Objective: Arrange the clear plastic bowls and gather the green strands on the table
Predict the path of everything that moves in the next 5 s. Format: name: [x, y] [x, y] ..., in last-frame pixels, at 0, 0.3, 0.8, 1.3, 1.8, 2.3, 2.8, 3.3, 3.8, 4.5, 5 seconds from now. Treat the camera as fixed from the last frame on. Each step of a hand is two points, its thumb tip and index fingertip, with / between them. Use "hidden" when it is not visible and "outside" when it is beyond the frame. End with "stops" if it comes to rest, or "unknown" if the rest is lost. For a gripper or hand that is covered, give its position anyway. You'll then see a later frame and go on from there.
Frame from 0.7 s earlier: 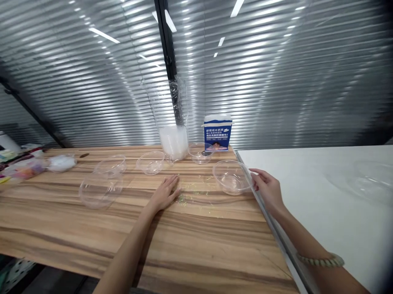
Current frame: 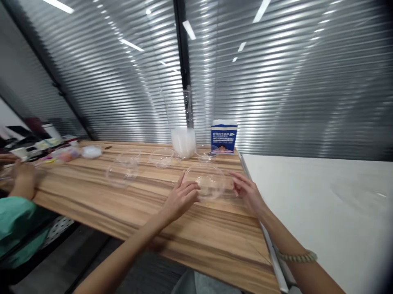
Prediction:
clear plastic bowl: [204, 181] [112, 186] [99, 183] [88, 181] stops
clear plastic bowl: [122, 174] [122, 174] [122, 174] [123, 176] [188, 171] [227, 175] [237, 173] [233, 176] stops
left hand: [198, 198]/[197, 200] [122, 200]/[120, 202] unknown
right hand: [233, 180]/[227, 174] [230, 183]/[225, 181] [232, 182]/[229, 178] [232, 181]/[228, 177] [233, 178]/[230, 169] [242, 172]/[237, 164] [251, 171]/[248, 166] [247, 174]/[244, 168] [247, 173]/[247, 166] [245, 174]/[246, 166] [244, 175]/[244, 168]

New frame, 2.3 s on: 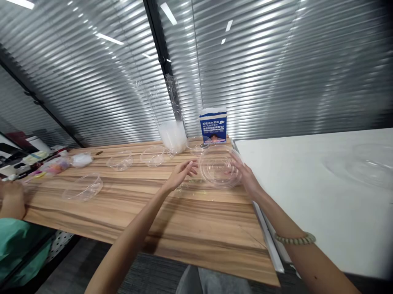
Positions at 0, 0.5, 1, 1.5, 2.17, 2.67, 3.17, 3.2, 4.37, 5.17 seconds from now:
clear plastic bowl: [220, 166] [230, 162] [227, 165] [226, 164] [225, 166] [225, 166] [226, 166] [226, 167] [232, 163] [224, 158]
left hand: [194, 165]/[198, 162] [187, 183]/[188, 183] [187, 186]/[190, 187] [187, 184]/[189, 187] [187, 183]/[189, 186] [190, 182]/[192, 185] [192, 203]/[198, 188] [192, 204]/[198, 188] [192, 199]/[197, 193] [199, 190]/[199, 193]
right hand: [233, 160]/[229, 153] [243, 158]/[240, 153] [239, 161]/[237, 155] [240, 160]/[239, 153] [237, 162]/[238, 153] [237, 163]/[237, 155] [234, 163]/[234, 156] [234, 164]/[234, 156] [237, 162]/[241, 155] [237, 159]/[240, 151]

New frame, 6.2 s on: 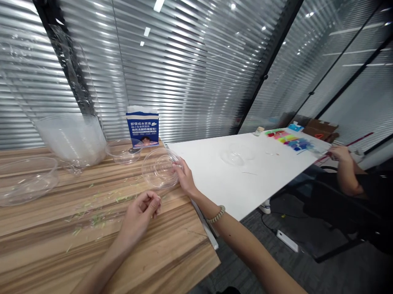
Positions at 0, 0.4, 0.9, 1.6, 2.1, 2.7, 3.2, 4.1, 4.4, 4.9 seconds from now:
left hand: [163, 197]/[159, 205] [166, 204]/[165, 212] unknown

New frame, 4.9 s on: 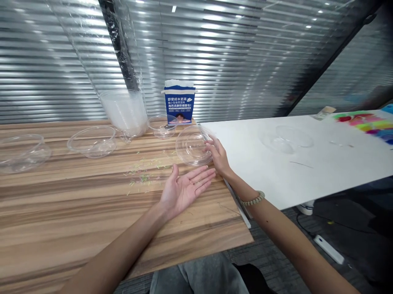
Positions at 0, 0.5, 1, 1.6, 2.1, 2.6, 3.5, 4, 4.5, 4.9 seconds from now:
clear plastic bowl: [195, 145] [195, 145] [195, 146] [195, 147] [195, 149] [190, 154] [188, 158] [193, 151] [200, 142] [206, 138]
left hand: [177, 161]/[206, 166] [180, 161]/[207, 166] [196, 177]/[201, 164] [196, 174]/[201, 167] [191, 171]/[195, 170] [188, 164]/[189, 165] [190, 165]/[189, 159] [182, 161]/[178, 150] [184, 162]/[179, 154] [184, 162]/[184, 167]
right hand: [207, 143]/[206, 135] [208, 143]/[207, 135] [208, 143]/[207, 136] [208, 144]/[207, 136] [208, 144]/[206, 136] [205, 150]/[203, 135] [203, 154]/[200, 138] [207, 146]/[206, 134] [212, 141]/[212, 137] [215, 141]/[212, 142]

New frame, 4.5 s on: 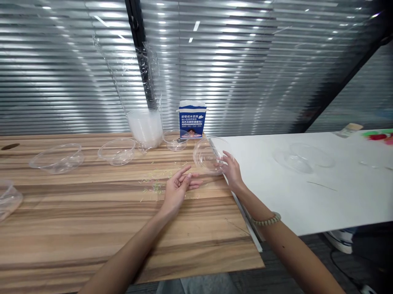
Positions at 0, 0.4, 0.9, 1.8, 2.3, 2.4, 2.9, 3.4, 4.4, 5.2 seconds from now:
left hand: [194, 174]/[191, 166] [195, 174]/[195, 178] [181, 171]/[190, 171] [186, 175]/[192, 173] [187, 175]/[193, 174] [187, 175]/[193, 174] [188, 176]/[194, 175] stops
right hand: [223, 155]/[222, 151] [226, 156]/[223, 156] [224, 155]/[222, 155] [219, 158]/[220, 155] [219, 158]/[219, 155] [220, 158]/[219, 155] [218, 157]/[218, 155] [218, 158]/[216, 155] stops

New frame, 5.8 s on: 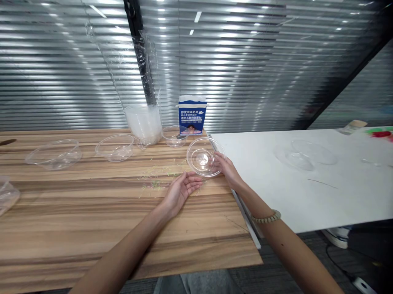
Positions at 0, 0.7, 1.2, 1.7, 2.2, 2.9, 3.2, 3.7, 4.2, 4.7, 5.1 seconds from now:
clear plastic bowl: [206, 157] [205, 157] [205, 157] [206, 157] [210, 155] [211, 157] [209, 158] [207, 157] [212, 155] [216, 155] [215, 154]
left hand: [187, 173]/[195, 174] [188, 172]/[196, 174] [187, 173]/[196, 175] [184, 170]/[194, 172] [158, 155]/[160, 155] [145, 167]/[146, 169] [148, 176]/[148, 174] [151, 174]/[149, 175] [154, 173]/[152, 175] [142, 173]/[142, 175] [144, 176]/[146, 176]
right hand: [215, 156]/[212, 153] [214, 157]/[211, 154] [215, 157]/[211, 154] [216, 155]/[213, 153] [222, 152]/[217, 151] [225, 151]/[218, 150] [225, 151]/[217, 149] [230, 152]/[219, 145] [233, 150]/[219, 146] stops

